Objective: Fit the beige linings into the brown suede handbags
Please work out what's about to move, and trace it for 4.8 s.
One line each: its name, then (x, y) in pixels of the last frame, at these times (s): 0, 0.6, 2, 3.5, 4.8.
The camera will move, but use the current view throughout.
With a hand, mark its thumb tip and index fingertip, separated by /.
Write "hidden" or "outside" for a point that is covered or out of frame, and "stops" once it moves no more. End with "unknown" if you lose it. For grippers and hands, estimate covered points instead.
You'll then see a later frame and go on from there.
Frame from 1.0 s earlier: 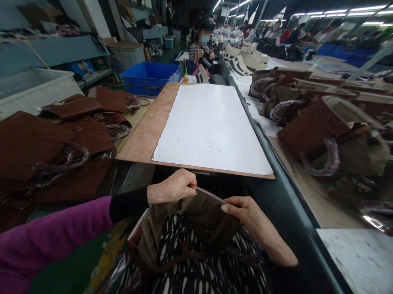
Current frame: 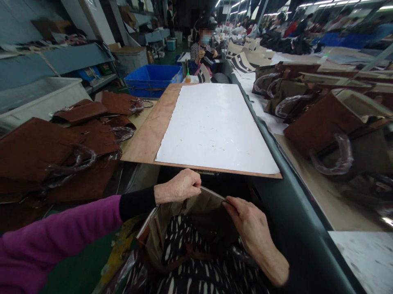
left hand: (195, 190)/(196, 194) (197, 191)/(198, 195) (194, 198)/(199, 191) (183, 197)/(187, 188) (182, 204)/(183, 186)
right hand: (226, 204)/(223, 202) (214, 196)/(212, 199) (211, 194)/(214, 202) (202, 190)/(203, 198) (195, 186)/(197, 193)

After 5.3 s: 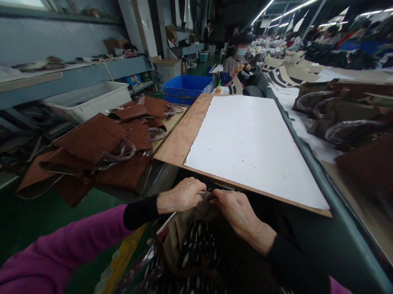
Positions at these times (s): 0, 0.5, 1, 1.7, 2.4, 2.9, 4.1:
brown suede handbag with beige lining: (210, 233) (212, 214) (221, 218) (223, 218) (224, 219) (223, 218) (216, 219)
right hand: (215, 200)/(217, 204) (218, 183)/(221, 187) (222, 185)/(224, 191) (221, 185)/(222, 190) (221, 187)/(225, 194) (217, 184)/(214, 185) (210, 187)/(213, 193)

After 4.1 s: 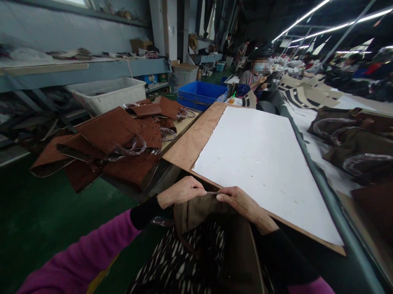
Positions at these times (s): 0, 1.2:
left hand: (205, 193)/(202, 201) (196, 196)/(193, 202)

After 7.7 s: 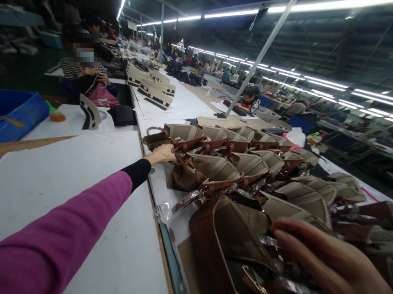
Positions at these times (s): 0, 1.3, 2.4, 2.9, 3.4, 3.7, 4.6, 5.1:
bunch of brown and olive handbags: (200, 159) (198, 157) (171, 165) outside hidden hidden hidden hidden
right hand: (278, 236)/(277, 225) (223, 160)/(220, 156) (202, 149)/(194, 148) (10, 230)/(18, 207) unknown

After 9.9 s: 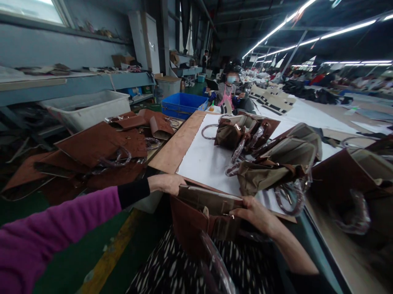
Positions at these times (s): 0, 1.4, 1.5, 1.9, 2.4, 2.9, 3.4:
brown suede handbag with olive sides: (206, 216) (197, 231) (197, 231) (195, 227) (198, 228) (199, 225) (201, 223)
left hand: (180, 198)/(180, 199) (198, 220)/(212, 223) (199, 221)/(209, 228) (200, 221)/(200, 230) (195, 209)/(190, 215) (192, 197)/(190, 201) (195, 195)/(192, 198)
right hand: (233, 216)/(228, 216) (213, 225)/(209, 222) (213, 224)/(209, 223) (215, 222)/(215, 211) (219, 215)/(216, 219) (223, 215)/(220, 221) (223, 214)/(217, 213)

